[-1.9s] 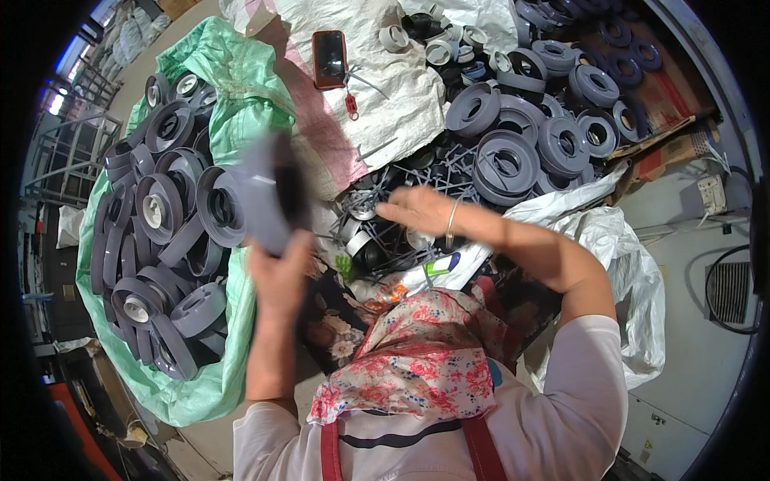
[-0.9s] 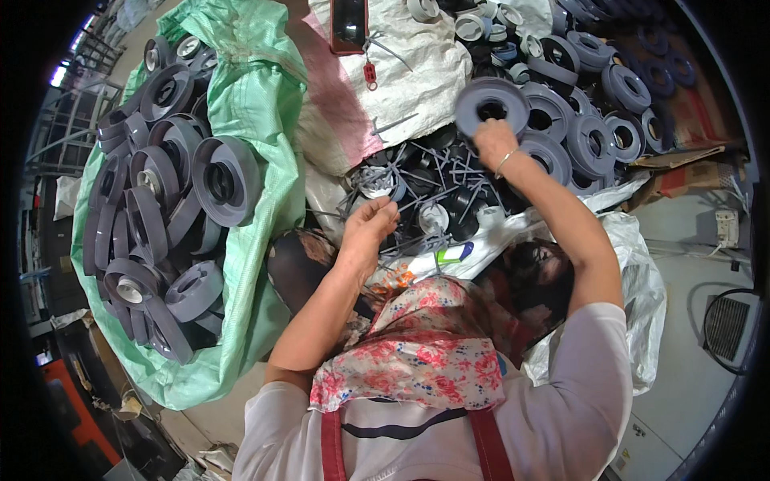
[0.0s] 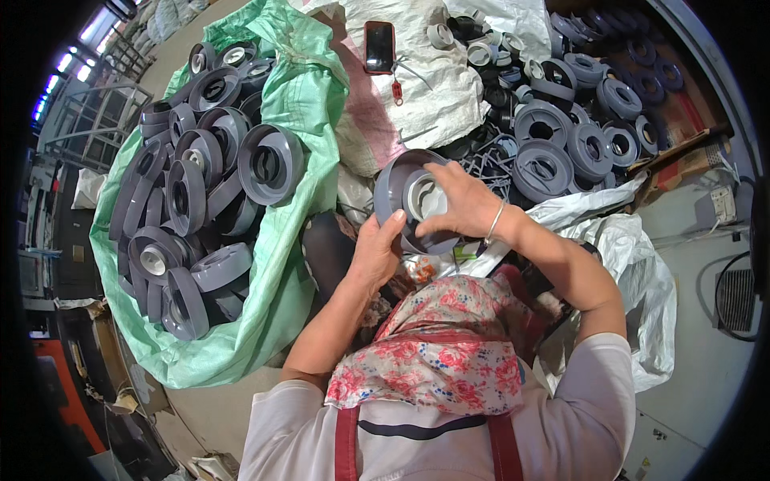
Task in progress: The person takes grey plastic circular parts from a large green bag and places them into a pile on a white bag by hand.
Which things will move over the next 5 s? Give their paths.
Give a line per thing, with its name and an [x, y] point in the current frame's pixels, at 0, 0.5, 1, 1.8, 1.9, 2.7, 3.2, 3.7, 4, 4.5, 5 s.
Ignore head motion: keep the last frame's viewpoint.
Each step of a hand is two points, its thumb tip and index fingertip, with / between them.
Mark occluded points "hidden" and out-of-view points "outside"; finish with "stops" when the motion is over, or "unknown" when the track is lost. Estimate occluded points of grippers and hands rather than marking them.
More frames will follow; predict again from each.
grey plastic ring: [415, 201] [393, 188] [162, 139] stops
white round plastic insert: [426, 196] [407, 186] [161, 139] stops
grey plastic ring: [543, 168] [543, 168] [507, 157] [385, 199] [386, 202] [427, 210] [173, 168] stops
black round plastic insert: hidden hidden hidden [468, 193] [468, 184] [442, 205] hidden hidden hidden hidden hidden
grey plastic ring: hidden hidden hidden [511, 154] [511, 154] [511, 154] [505, 160] [413, 170] [429, 192] [428, 217] [182, 105]
pale grey round plastic insert: hidden hidden hidden hidden hidden hidden hidden [537, 174] [432, 189] [435, 221] hidden
left hand: [398, 209]/[411, 201] [391, 214]/[378, 200] [380, 183]/[371, 170] [392, 206]/[389, 203] [394, 207]/[392, 203] [418, 218]/[419, 209] [351, 163]/[338, 143] [425, 192]/[406, 171] [411, 186]/[419, 183] [409, 206]/[420, 203] [231, 130]/[179, 126]
right hand: [429, 219]/[428, 174] [433, 220]/[450, 242] [488, 194]/[503, 166] [474, 209]/[475, 205] [470, 207]/[472, 201] [433, 211]/[441, 209] [492, 186]/[497, 173] [534, 186]/[537, 183] [447, 209]/[449, 196] [445, 233]/[424, 200] [506, 196]/[519, 187]

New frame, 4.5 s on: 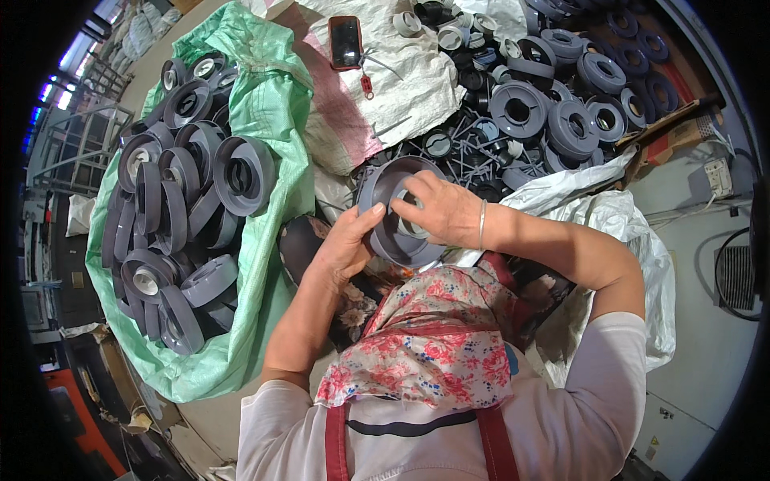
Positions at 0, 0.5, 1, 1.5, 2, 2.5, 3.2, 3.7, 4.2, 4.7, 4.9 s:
grey plastic ring: [403, 212] [148, 132] [216, 66] [216, 66] [216, 66] [216, 66] [216, 66] hidden hidden hidden hidden
grey plastic ring: [525, 179] [524, 171] [458, 167] [380, 162] [401, 185] [405, 200] [376, 183] [167, 132] [207, 113] stops
black round plastic insert: hidden hidden hidden [436, 147] [412, 190] [414, 204] [396, 183] [180, 111] hidden hidden hidden
grey plastic ring: [519, 109] [519, 109] [519, 109] [519, 109] [519, 109] [519, 109] [519, 109] [514, 107] [425, 179] [379, 165] [387, 176]
left hand: [380, 204]/[394, 198] [192, 152]/[146, 155] [403, 189]/[379, 178] [397, 188]/[369, 176] [382, 184]/[393, 181] [386, 192]/[398, 190] [383, 213]/[363, 195] [335, 183]/[314, 145] [430, 222]/[421, 179] [391, 176]/[376, 170] [397, 185]/[382, 178]
right hand: [423, 227]/[396, 195] [489, 180]/[502, 170] [465, 147]/[468, 161] [433, 162]/[444, 135] [426, 210]/[407, 166] [428, 225]/[401, 183] [398, 173]/[398, 200] [521, 118]/[547, 100] [464, 133]/[465, 152] [487, 118]/[484, 116] [490, 124]/[490, 115]

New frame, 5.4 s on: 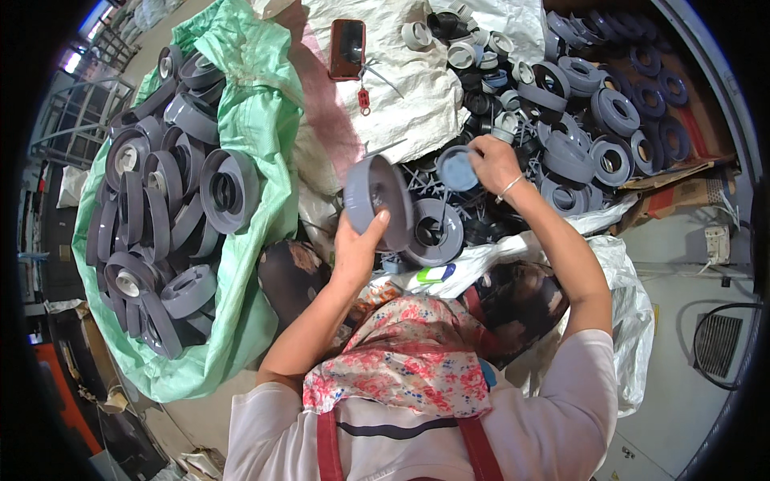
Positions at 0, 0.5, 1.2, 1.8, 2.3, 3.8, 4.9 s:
grey plastic ring: [378, 202] [395, 241] [156, 117] [156, 117] [156, 117] hidden hidden
blue-grey round plastic insert: [457, 168] [401, 251] hidden hidden hidden hidden hidden
grey plastic ring: [432, 232] [427, 232] [421, 231] [371, 214] [392, 236] [220, 215] [220, 215]
black round plastic insert: hidden hidden hidden [433, 182] [400, 235] [212, 218] [212, 218]
grey plastic ring: [568, 158] [568, 158] [568, 158] [568, 158] [568, 158] [406, 192] [397, 233]
black round plastic insert: hidden hidden hidden hidden hidden [487, 154] [402, 244]
left hand: [382, 213]/[374, 203] [362, 234]/[381, 228] [360, 259]/[353, 200] [370, 209]/[373, 211] [369, 241]/[380, 229] [420, 231]/[403, 200] [365, 242]/[381, 234]
right hand: [470, 158]/[469, 152] [422, 263]/[386, 224] [428, 231]/[447, 220] [434, 198]/[439, 194] [410, 261]/[390, 213] [471, 164]/[486, 141] [418, 268]/[385, 239]

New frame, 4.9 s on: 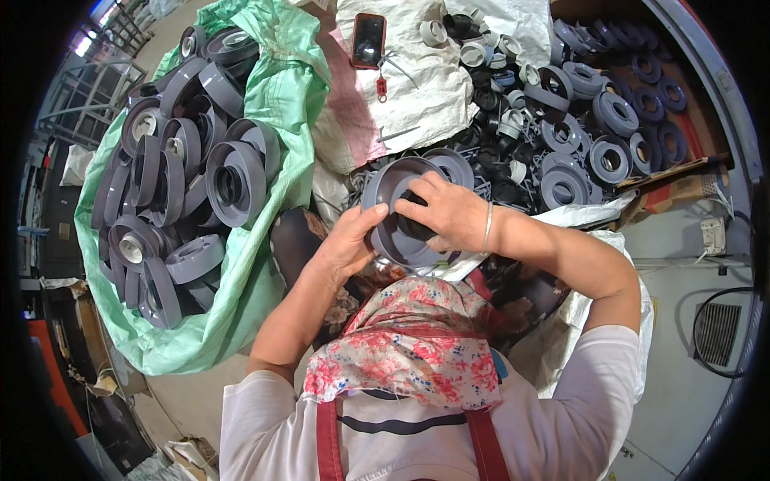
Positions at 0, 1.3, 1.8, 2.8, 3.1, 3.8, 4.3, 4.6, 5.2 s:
grey plastic ring: [409, 212] [116, 107] [180, 88] [180, 88] [180, 88] hidden hidden hidden hidden
grey plastic ring: [446, 173] [443, 183] [401, 202] [394, 215] [407, 227] [165, 104] [185, 132] stops
black round plastic insert: hidden hidden hidden [403, 213] [413, 230] [162, 107] [184, 128] stops
grey plastic ring: [563, 190] [563, 190] [563, 190] [563, 190] [563, 190] [564, 191] [422, 191] [390, 188] [416, 223]
black round plastic insert: hidden hidden hidden hidden hidden hidden hidden [493, 177] [421, 228]
left hand: [382, 209]/[396, 205] [239, 133]/[203, 116] [375, 183]/[389, 190] [370, 210]/[384, 209] [380, 214]/[396, 218] [237, 156]/[223, 131] [398, 195]/[401, 191] [384, 190]/[384, 188] [400, 219]/[407, 216]
right hand: [431, 240]/[402, 207] [450, 179]/[468, 164] [422, 203]/[424, 195] [408, 237]/[396, 185] [425, 248]/[404, 204] [540, 208]/[554, 195] [452, 173]/[455, 174] [488, 186]/[489, 183] [435, 244]/[416, 205]

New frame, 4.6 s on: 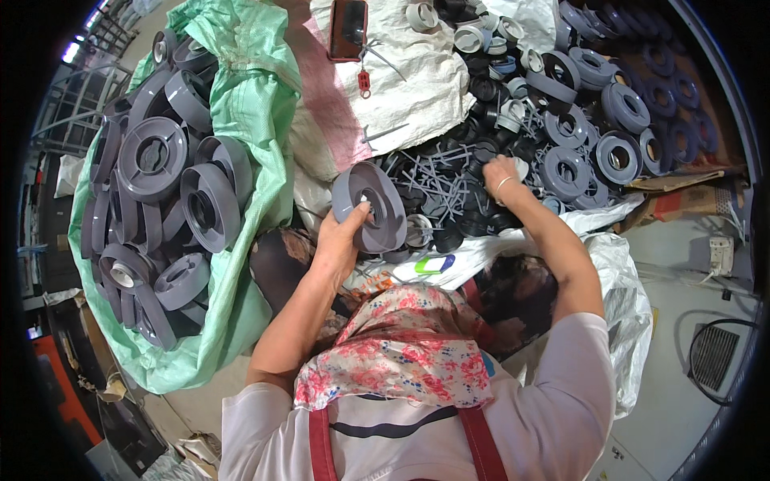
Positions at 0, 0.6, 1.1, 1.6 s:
grey plastic ring: [369, 208] [396, 255] [395, 292] [392, 268]
black round plastic insert: [491, 172] [407, 247] [404, 287] [405, 260]
left hand: [365, 204]/[367, 199] [381, 244]/[391, 234] [374, 239]/[391, 249] [372, 248]/[388, 240]
right hand: [485, 183]/[486, 178] [423, 261]/[399, 224] [428, 296]/[395, 268] [412, 281]/[392, 245]

